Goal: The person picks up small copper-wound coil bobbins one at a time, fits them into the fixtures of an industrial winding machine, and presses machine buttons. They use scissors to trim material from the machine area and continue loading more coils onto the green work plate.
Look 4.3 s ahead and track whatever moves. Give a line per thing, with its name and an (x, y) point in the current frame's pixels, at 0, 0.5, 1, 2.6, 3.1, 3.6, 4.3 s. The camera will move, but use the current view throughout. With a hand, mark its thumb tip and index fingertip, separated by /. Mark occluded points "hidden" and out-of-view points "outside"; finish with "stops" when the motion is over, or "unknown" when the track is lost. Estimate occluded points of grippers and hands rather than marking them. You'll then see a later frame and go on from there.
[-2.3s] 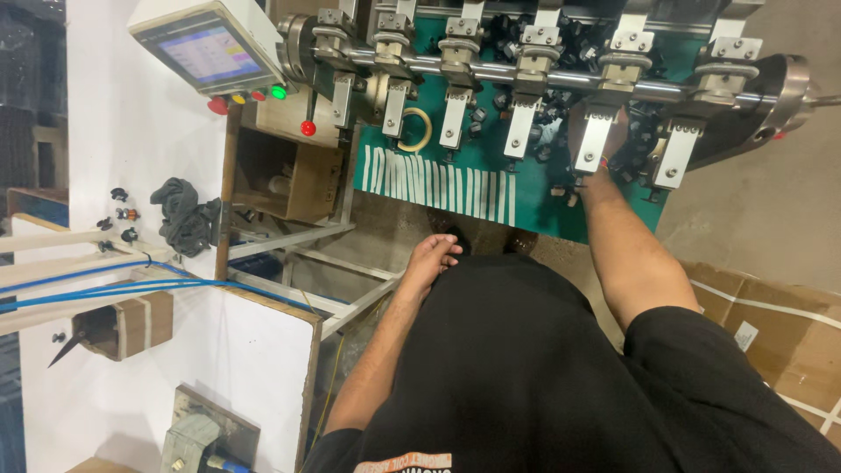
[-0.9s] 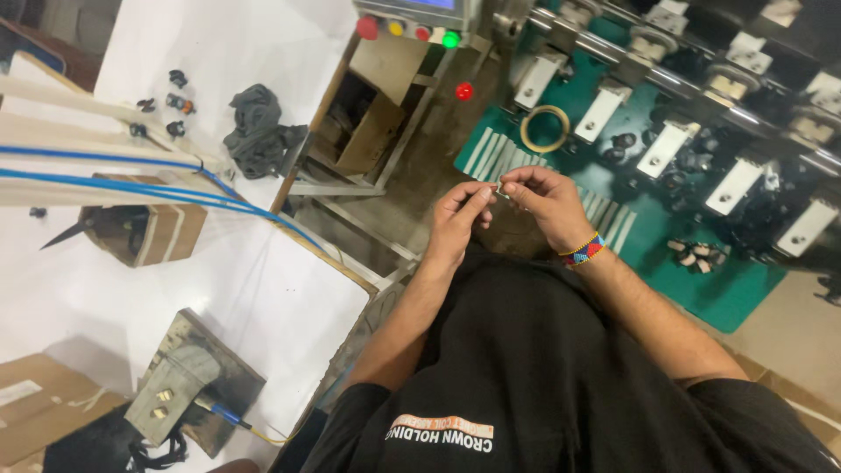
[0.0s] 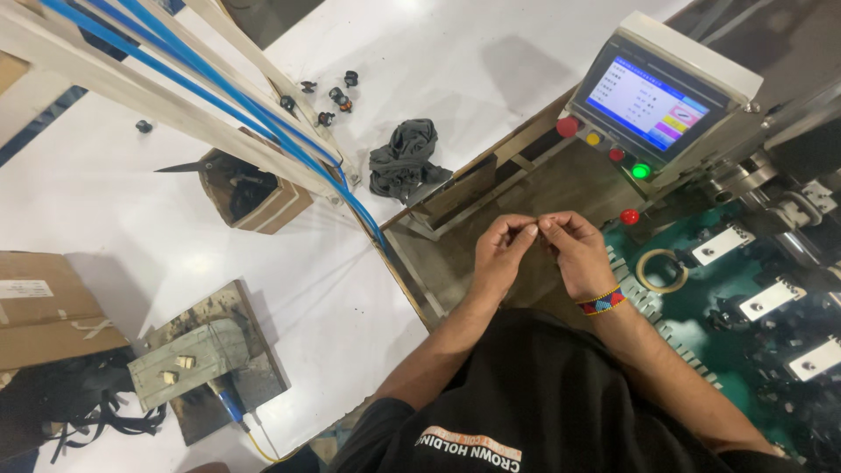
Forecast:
gray cloth rag: (406, 160) (406, 160) (406, 160) (406, 160) (406, 160) (406, 160) (484, 190)
left hand: (532, 228)/(530, 219) (529, 228)/(524, 224) (437, 156)/(432, 156) unknown
right hand: (549, 223)/(545, 221) (532, 234)/(534, 226) (551, 198)/(552, 194) (614, 146)/(615, 133) unknown

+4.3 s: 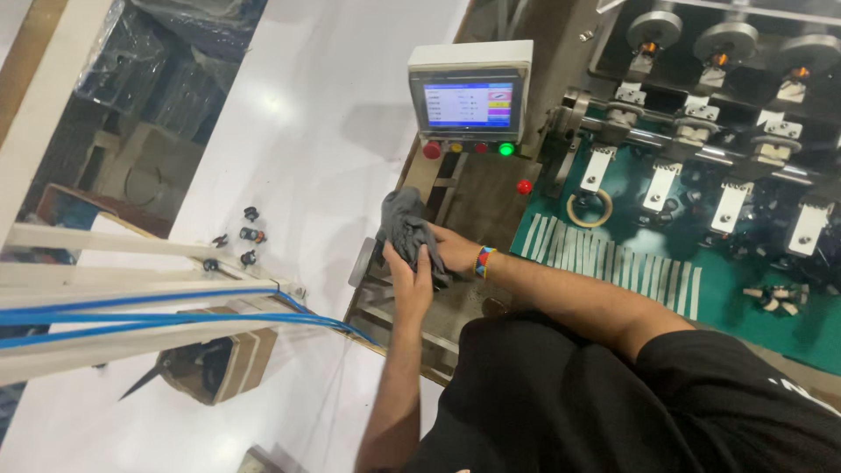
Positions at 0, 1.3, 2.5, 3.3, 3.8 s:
gray cloth rag: (409, 234) (328, 220) stops
copper-wound coil bobbin: hidden hidden (715, 328) (675, 293) (636, 291)
left hand: (412, 244)/(384, 231) (485, 286)/(479, 270) (629, 278)/(618, 271) (644, 294)/(638, 296) (629, 287)/(633, 285)
right hand: (420, 249)/(404, 224) (652, 216)/(652, 212) (725, 335)/(709, 326) (677, 299)/(675, 288) (644, 298)/(645, 285)

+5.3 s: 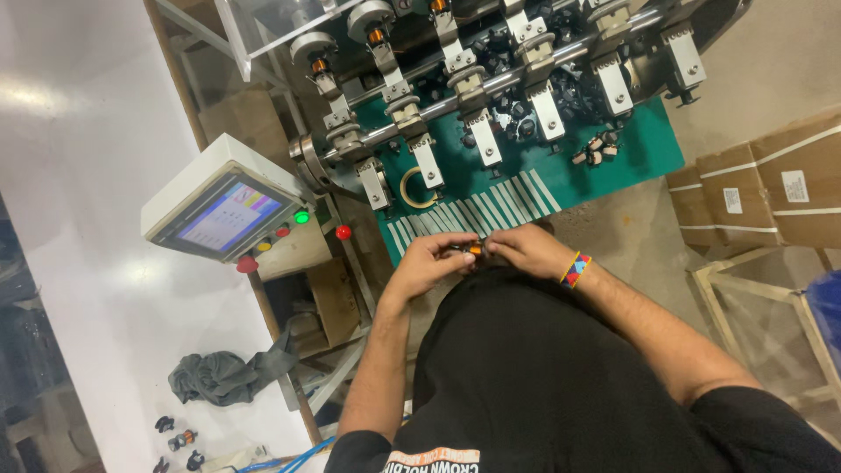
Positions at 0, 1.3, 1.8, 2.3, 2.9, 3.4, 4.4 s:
copper-wound coil bobbin: (474, 248) (472, 230) (475, 222) (443, 231) (455, 238) (477, 241) hidden
white tape strip: (544, 191) (544, 191) (489, 241) (465, 234) (459, 231) (485, 243) hidden
left hand: (469, 253)/(473, 233) (474, 239)/(463, 220) (481, 235)/(465, 202) (457, 237)/(452, 215) (454, 243)/(458, 219) (485, 249)/(472, 215) (491, 137)/(482, 135)
right hand: (487, 251)/(487, 255) (529, 174)/(528, 169) (489, 232)/(486, 217) (479, 255)/(481, 259) (480, 216)/(480, 206) (489, 235)/(491, 229) (601, 230)/(597, 219)

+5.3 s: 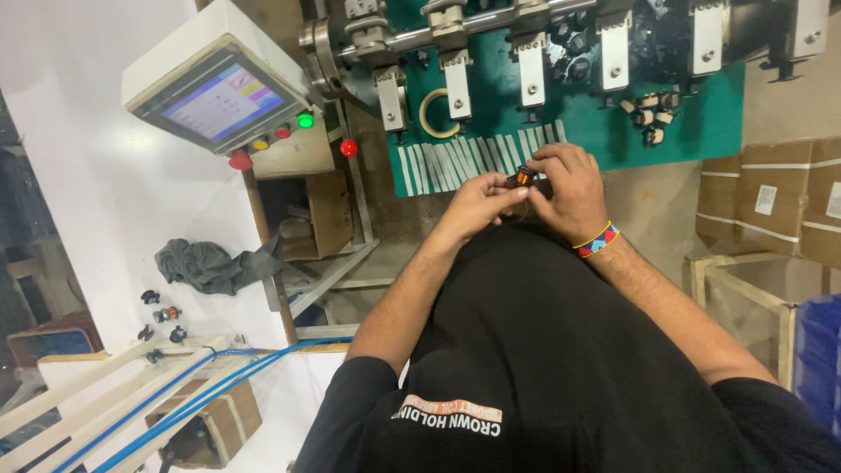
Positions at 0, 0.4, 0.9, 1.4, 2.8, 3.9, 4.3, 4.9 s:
copper-wound coil bobbin: (522, 179) (494, 185) (479, 190) (426, 162) (495, 154) (493, 191) (490, 195) (479, 198)
white tape strip: (561, 131) (561, 131) (561, 131) (561, 131) (561, 131) (509, 205) (503, 195) (490, 198)
left hand: (515, 187)/(513, 188) (480, 193)/(483, 187) (469, 188)/(482, 182) (432, 173)/(426, 149) (499, 168)/(491, 145) (495, 199)/(496, 175) (469, 194)/(485, 184) (486, 208)/(479, 151)
right hand: (533, 187)/(535, 166) (499, 197)/(505, 179) (475, 208)/(483, 173) (471, 207)/(465, 214) (561, 141)/(566, 127) (512, 211)/(514, 200) (502, 192)/(503, 184) (495, 189)/(497, 186)

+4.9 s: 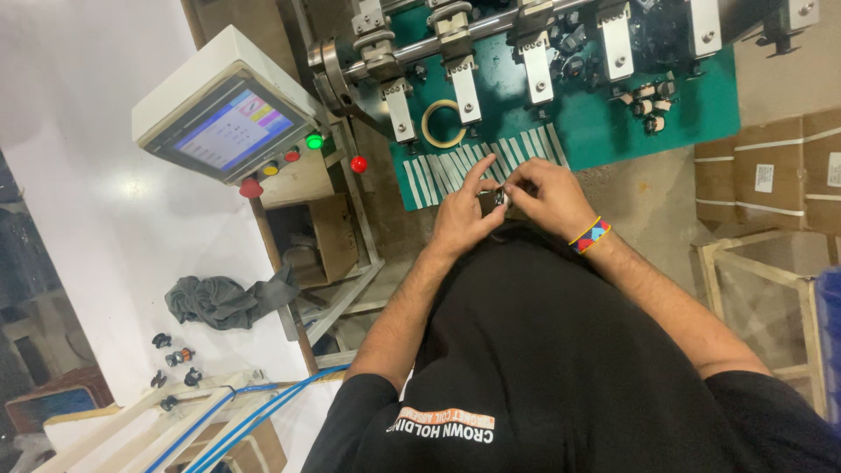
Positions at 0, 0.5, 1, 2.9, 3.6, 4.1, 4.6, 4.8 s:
copper-wound coil bobbin: (494, 200) (525, 210) (627, 126) hidden hidden hidden hidden hidden
white tape strip: (503, 200) (525, 211) hidden hidden hidden hidden hidden hidden
steel shaft with six coil fixtures: (497, 24) (497, 24) (497, 24) (497, 24) outside outside stops
left hand: (503, 209)/(490, 153) (525, 202)/(517, 178) (517, 176)/(501, 169) (334, 115)/(360, 131) (339, 109)/(366, 121) (297, 122)/(327, 113) (299, 115)/(322, 115) (300, 119)/(329, 121)
right hand: (510, 189)/(511, 186) (535, 219)/(531, 200) (623, 130)/(622, 114) unknown

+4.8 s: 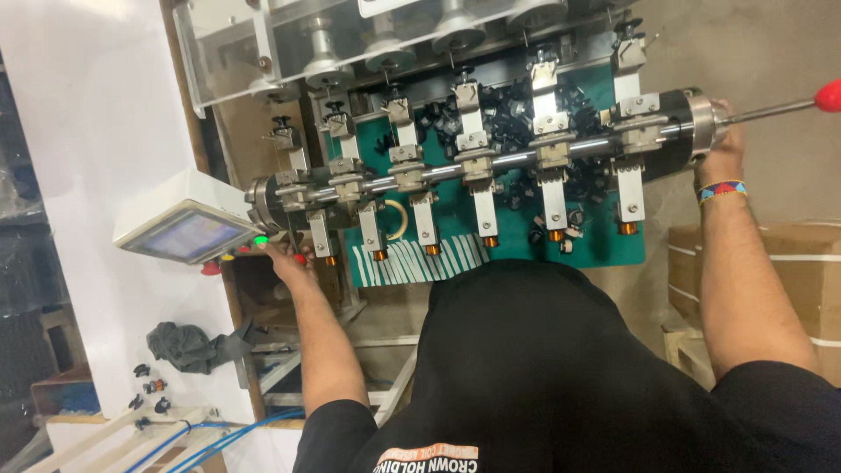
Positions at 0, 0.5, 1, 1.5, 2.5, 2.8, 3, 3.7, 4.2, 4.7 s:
copper-wound coil bobbin: hidden hidden hidden hidden hidden hidden (489, 233) (414, 286) (382, 296) (378, 291)
left hand: (248, 232)/(281, 224) (380, 270)/(393, 272) (403, 304)/(407, 307) (390, 303)/(394, 306) (501, 203)/(503, 185) (501, 208)/(506, 197) (505, 233)/(498, 204) (390, 272)/(408, 270) (376, 294)/(392, 290) (378, 291)/(384, 278)
right hand: (706, 98)/(702, 99) (536, 227)/(538, 218) (506, 227)/(503, 212) (480, 239)/(479, 236) (532, 317)/(535, 309) (544, 307)/(547, 300) (543, 299)/(545, 275) (417, 297)/(420, 276) (380, 311)/(376, 294) (379, 304)/(383, 295)

